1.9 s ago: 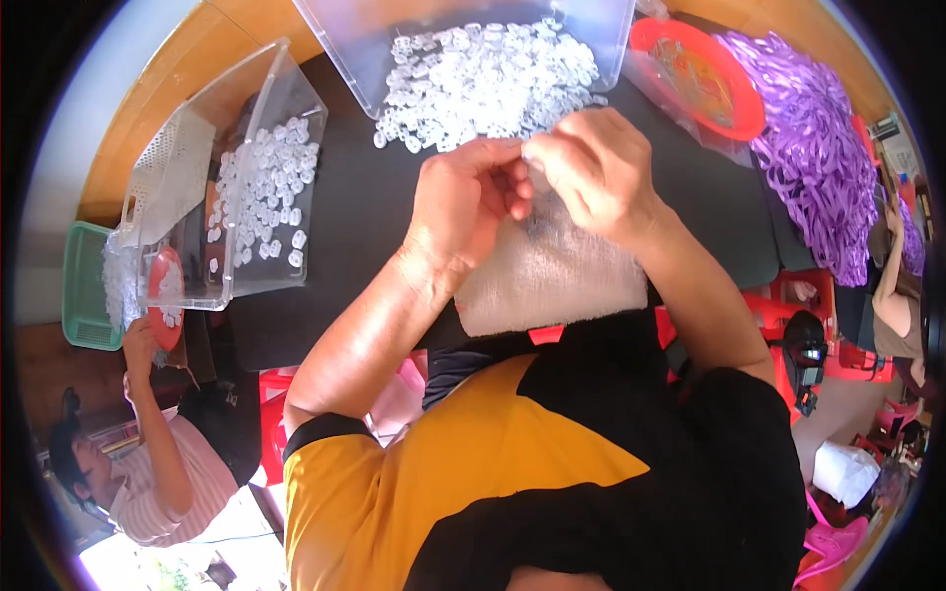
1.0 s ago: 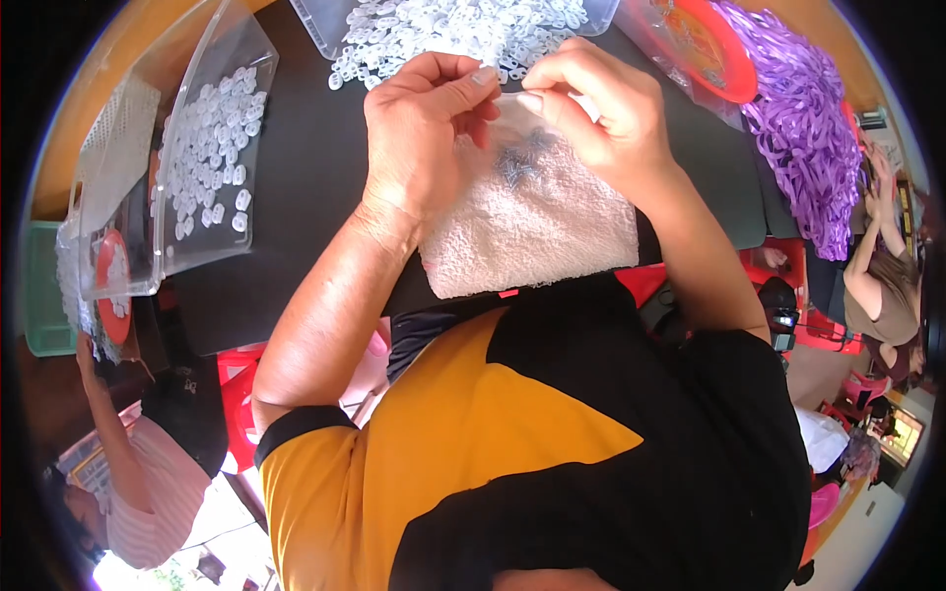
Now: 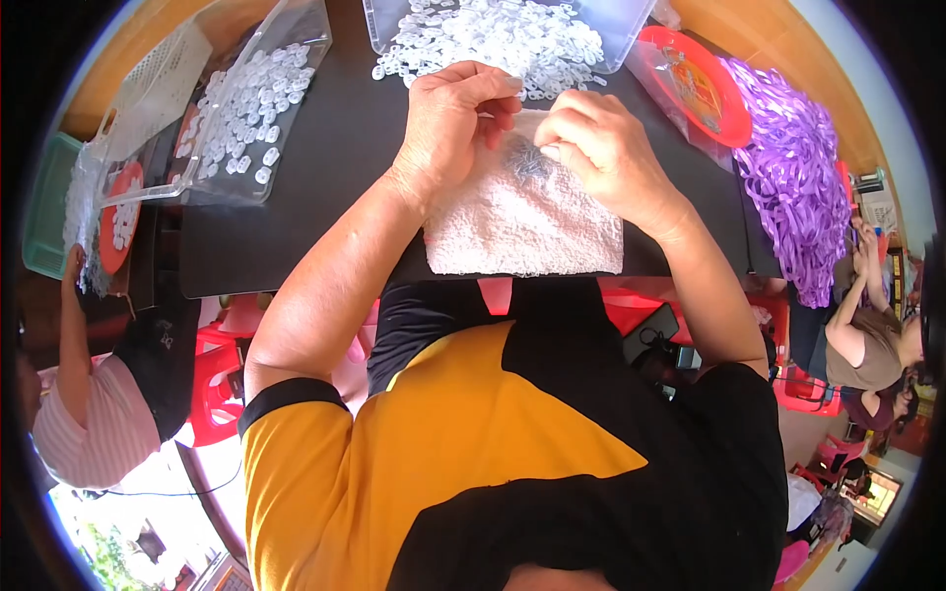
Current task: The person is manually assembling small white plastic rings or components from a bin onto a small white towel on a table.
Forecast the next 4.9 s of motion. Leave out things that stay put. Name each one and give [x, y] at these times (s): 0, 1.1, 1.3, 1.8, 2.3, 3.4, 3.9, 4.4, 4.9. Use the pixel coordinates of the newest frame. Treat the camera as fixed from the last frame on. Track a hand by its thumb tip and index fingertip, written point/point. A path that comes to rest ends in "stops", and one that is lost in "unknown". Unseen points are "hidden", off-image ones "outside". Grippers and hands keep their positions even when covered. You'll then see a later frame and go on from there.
small clear plastic clip half: [522, 89] [526, 88] [527, 90] [541, 99] [544, 102] [530, 98] [534, 99] [529, 103] hidden
left hand: [510, 82]/[511, 89] [517, 82]/[518, 87] [516, 82]/[517, 89] [530, 94]/[529, 102] [535, 96]/[532, 104] [526, 96]/[523, 103] [528, 96]/[525, 102] [526, 103]/[523, 111] [540, 108]/[535, 111]
right hand: [553, 148]/[554, 146] [551, 107]/[546, 104] [555, 112]/[546, 103] [558, 106]/[546, 86] [563, 109]/[549, 83] [553, 85]/[548, 73] [546, 94]/[550, 92] [539, 97]/[539, 106] [486, 36]/[471, 31]

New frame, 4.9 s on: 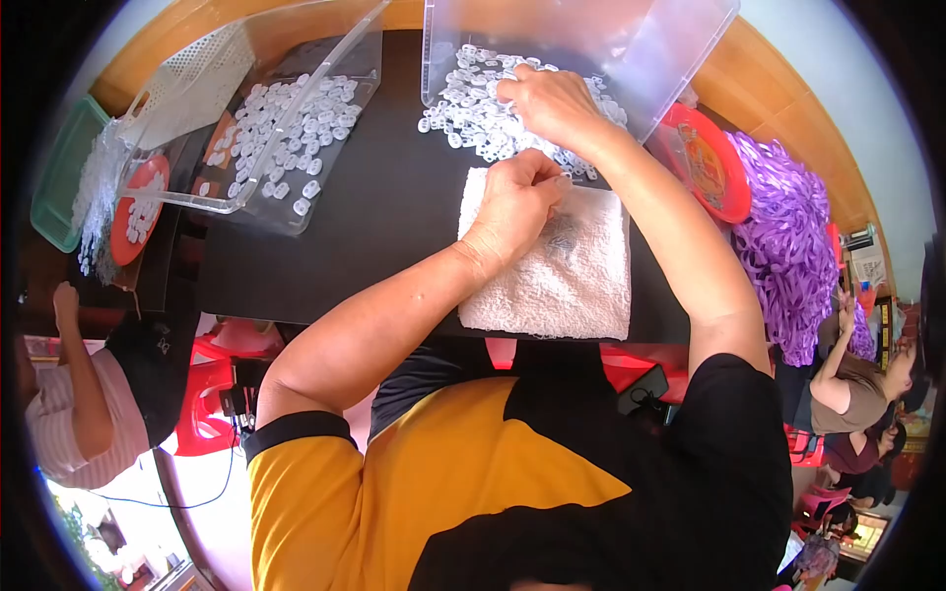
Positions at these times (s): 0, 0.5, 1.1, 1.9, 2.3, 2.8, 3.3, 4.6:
small clear plastic clip half: hidden hidden hidden [548, 157] [548, 155] [550, 154] [570, 160] [572, 185]
small clear plastic clip half: hidden hidden [541, 81] [574, 142] [568, 143] [561, 149] [572, 156] [572, 182]
left hand: [568, 183]/[563, 185] [569, 183]/[563, 186] [568, 181]/[565, 183] [545, 151]/[543, 159] [544, 148]/[542, 156] [549, 152]/[545, 157] [574, 173]/[567, 147] [586, 202]/[577, 176]
right hand: [522, 102]/[508, 95] [528, 101]/[519, 98] [548, 85]/[543, 84] [584, 140]/[568, 141] [578, 143]/[562, 142] [574, 145]/[559, 151] [593, 148]/[574, 159] [586, 165]/[572, 194]

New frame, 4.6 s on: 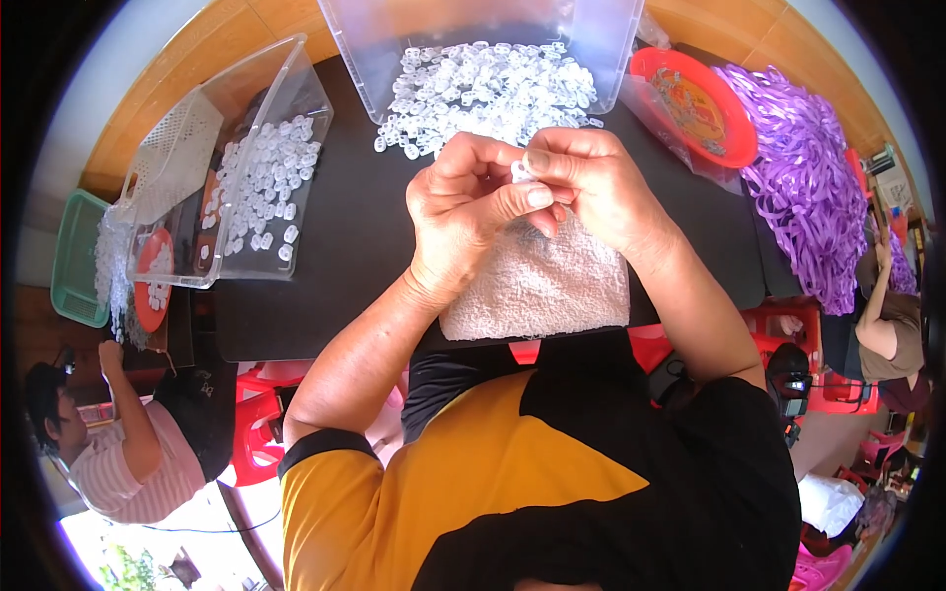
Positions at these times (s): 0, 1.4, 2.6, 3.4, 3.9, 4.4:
small clear plastic clip half: [522, 173] [517, 151] [536, 136] [519, 155] [554, 136] [635, 175]
small clear plastic clip half: [522, 170] [519, 146] [536, 133] [520, 152] [553, 132] [635, 173]
left hand: [540, 189]/[524, 162] [513, 150]/[512, 156] [515, 153]/[515, 161] [518, 159]/[516, 168] [527, 159]/[525, 162] [544, 174]/[544, 174]
right hand: [532, 147]/[528, 181] [526, 138]/[526, 152] [537, 129]/[541, 146] [525, 146]/[533, 159] [553, 130]/[561, 145] [637, 174]/[652, 174]

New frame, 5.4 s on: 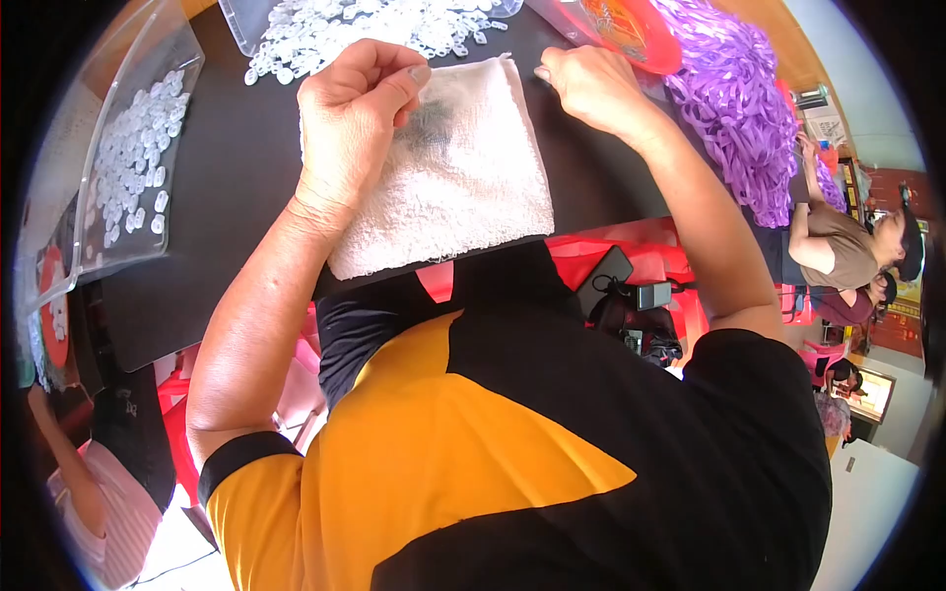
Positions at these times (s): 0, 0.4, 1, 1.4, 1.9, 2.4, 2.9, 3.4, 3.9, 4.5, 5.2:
small clear plastic clip half: hidden hidden [460, 79] [434, 62] outside hidden hidden hidden hidden hidden hidden
small clear plastic clip half: hidden hidden [459, 76] [433, 58] outside hidden hidden hidden hidden hidden hidden
small clear plastic clip half: hidden hidden hidden hidden hidden hidden hidden [398, 46] [420, 63] [411, 44] [408, 48]
left hand: [422, 74]/[423, 70] [427, 73]/[431, 66] [456, 100]/[456, 66] [445, 86]/[425, 59] unknown
right hand: [545, 73]/[558, 76] [541, 75]/[561, 80] [459, 71]/[481, 88] [436, 46]/[456, 68] [438, 30]/[446, 53] [459, 7]/[461, 27] [427, 51]/[449, 68] [428, 39]/[439, 53] [430, 50]/[429, 67] [425, 46]/[428, 47] [440, 88]/[437, 87]

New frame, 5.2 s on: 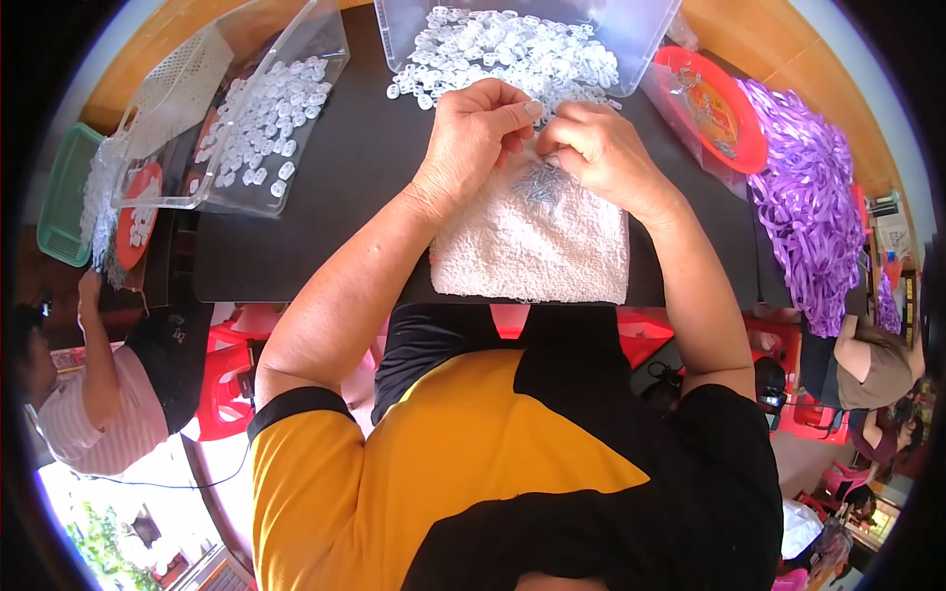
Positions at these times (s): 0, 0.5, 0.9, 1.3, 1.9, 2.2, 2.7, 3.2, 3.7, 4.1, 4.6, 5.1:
small clear plastic clip half: [540, 111] [517, 86] [504, 77] [540, 97] [546, 106] [540, 110] [535, 103] [537, 114] [542, 115] hidden hidden hidden
tiny metal spring: hidden hidden [492, 121] [548, 90] [549, 102] hidden hidden hidden hidden hidden hidden hidden
left hand: [535, 106]/[532, 116] [511, 82]/[515, 89] [495, 73]/[503, 77] [530, 93]/[528, 101] [542, 104]/[539, 113] [540, 108]/[537, 115] [529, 101]/[530, 110] [530, 108]/[530, 117] [541, 115]/[536, 124] [550, 120]/[547, 127] stops
right hand: [557, 151]/[556, 150] [523, 150]/[520, 145] [513, 122]/[509, 115] [562, 95]/[549, 83] [560, 98]/[548, 83] [547, 104]/[536, 91] [555, 93]/[553, 81] [550, 107]/[549, 102] [552, 85]/[553, 92] [515, 40]/[510, 39] [486, 45]/[478, 39] [534, 40]/[533, 35]

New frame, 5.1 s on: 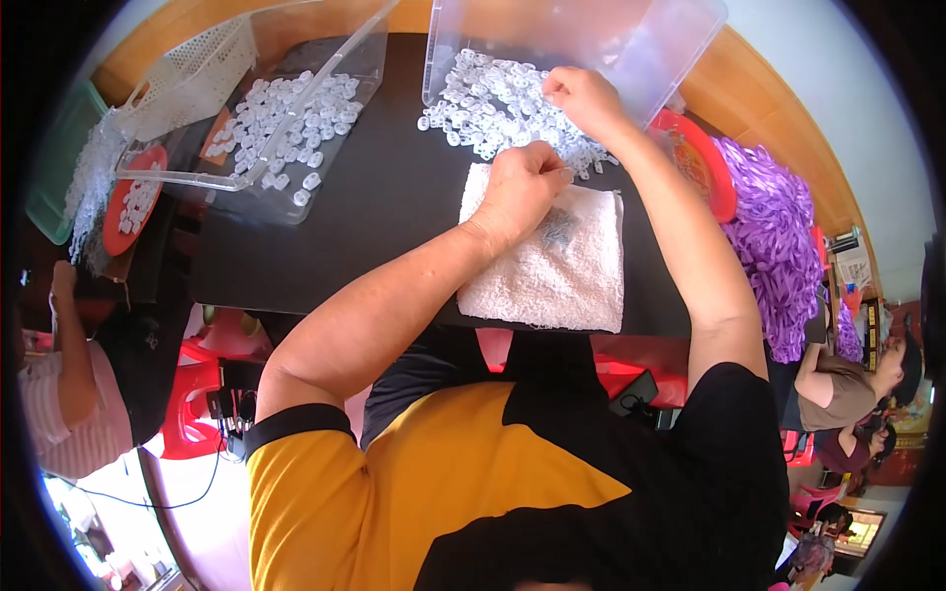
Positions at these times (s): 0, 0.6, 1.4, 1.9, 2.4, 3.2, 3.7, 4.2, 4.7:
small clear plastic clip half: hidden hidden hidden [568, 167] [563, 164] [558, 174] [568, 172] [559, 175] [596, 172]
small clear plastic clip half: hidden hidden [560, 104] [585, 157] [580, 159] [564, 169] [571, 171] [562, 174] [597, 172]
right hand: [548, 97]/[548, 91] [492, 88]/[488, 78] [560, 109]/[562, 101] [592, 156]/[583, 148] [582, 156]/[577, 149] [573, 167]/[567, 160] [579, 165]/[572, 168] [568, 170]/[564, 181] [604, 171]/[605, 180]

